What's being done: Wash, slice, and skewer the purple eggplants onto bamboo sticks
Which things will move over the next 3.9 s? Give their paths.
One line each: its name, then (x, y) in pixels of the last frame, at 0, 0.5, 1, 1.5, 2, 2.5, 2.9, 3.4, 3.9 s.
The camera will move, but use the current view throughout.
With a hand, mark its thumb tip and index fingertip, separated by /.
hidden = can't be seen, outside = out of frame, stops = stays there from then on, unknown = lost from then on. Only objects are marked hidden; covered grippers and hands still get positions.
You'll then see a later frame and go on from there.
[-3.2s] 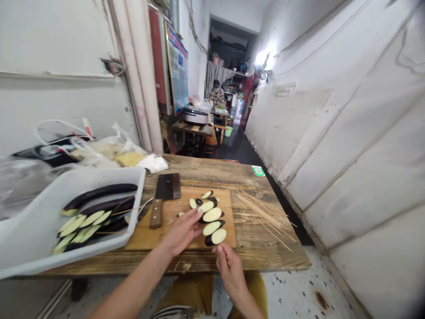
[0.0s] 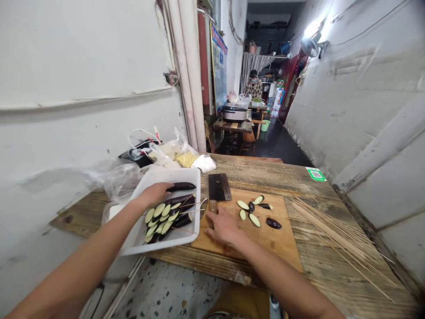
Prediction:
cleaver with wooden handle: (218, 191) (226, 197) (237, 206) (282, 225) (291, 248) (295, 247) (294, 252) (267, 239) (276, 244)
long purple eggplant: (171, 188) (173, 182) (228, 241) (249, 236) (254, 232) (252, 228) (251, 228) (250, 227) (248, 229)
left hand: (170, 191)/(174, 185) (178, 181)/(182, 175) (215, 235)/(234, 222) (249, 241)/(257, 228) (254, 245)/(262, 236) (254, 247)/(262, 239) (255, 248)/(262, 240) (255, 248)/(262, 241) (252, 249)/(259, 242)

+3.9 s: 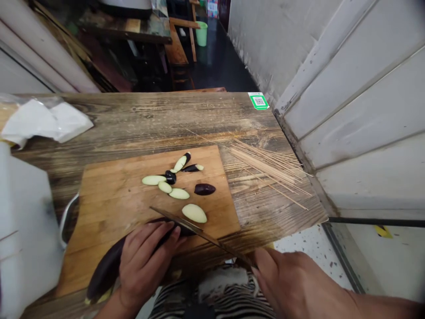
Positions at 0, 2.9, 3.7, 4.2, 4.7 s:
cleaver with wooden handle: (198, 232) (165, 231) (189, 234) (183, 231) (176, 228)
long purple eggplant: (135, 245) (130, 253) (142, 251) (143, 251) (145, 251)
left hand: (175, 238)/(178, 234) (153, 259)/(158, 234) (166, 248)/(175, 233) unknown
right hand: (266, 280)/(256, 284) (232, 248)/(227, 252) (263, 272)/(254, 281) unknown

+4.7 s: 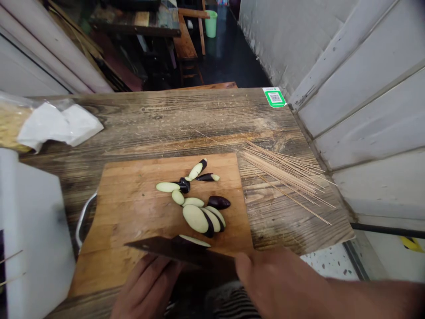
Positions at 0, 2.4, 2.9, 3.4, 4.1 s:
cleaver with wooden handle: (187, 254) hidden (187, 222) (191, 223) (204, 242)
long purple eggplant: (155, 270) hidden (156, 264) (153, 253) (157, 248)

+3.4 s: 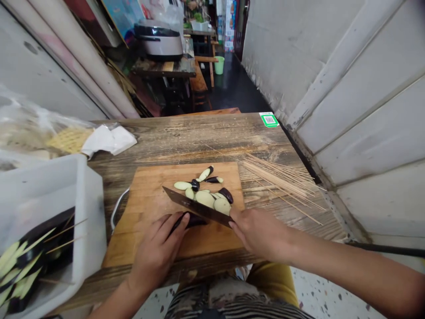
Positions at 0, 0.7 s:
cleaver with wooden handle: (201, 208) (212, 220)
left hand: (180, 231)/(190, 215) (183, 236)/(188, 227)
right hand: (235, 224)/(235, 223) (257, 245)/(256, 254)

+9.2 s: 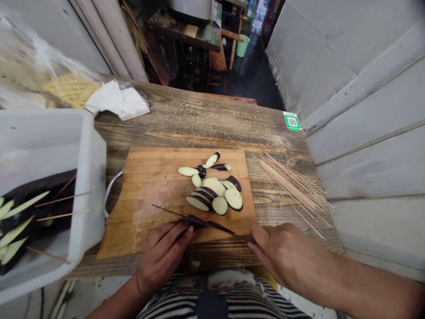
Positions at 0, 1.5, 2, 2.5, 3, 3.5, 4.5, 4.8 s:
cleaver with wooden handle: (201, 222) (190, 228) (197, 225) (168, 208) (173, 232) (177, 230) (163, 240) (152, 231)
long purple eggplant: (184, 228) (178, 228) (178, 229) (174, 231) stops
left hand: (185, 237)/(192, 233) (179, 239)/(183, 233) (179, 240)/(183, 235) (174, 242)/(181, 235) (174, 240)/(179, 239) (173, 243)/(180, 237) (169, 245)/(173, 242) (168, 247)/(174, 242)
right hand: (256, 246)/(258, 252) (240, 244)/(246, 247) (243, 238)/(250, 243) (212, 222)/(219, 220) (231, 246)/(236, 248) (229, 239)/(231, 240) (225, 248)/(232, 249) (207, 239)/(213, 238)

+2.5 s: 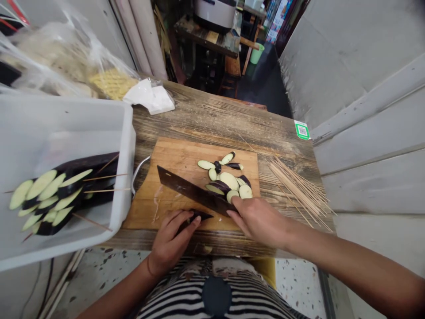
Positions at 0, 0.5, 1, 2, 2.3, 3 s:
cleaver with wooden handle: (197, 192) (203, 212) (203, 213) (196, 218) (184, 210) (228, 192)
long purple eggplant: (190, 218) (190, 219) (190, 219) (188, 219) (189, 219) (193, 204)
left hand: (191, 227)/(200, 221) (192, 225)/(198, 224) (191, 227)/(199, 222) (188, 228)/(194, 225) (187, 230)/(194, 226) (181, 222)/(181, 212)
right hand: (230, 211)/(235, 211) (247, 232)/(251, 235) (244, 228)/(245, 229) (242, 233)/(248, 236) (225, 225)/(229, 225) (262, 210)/(264, 205)

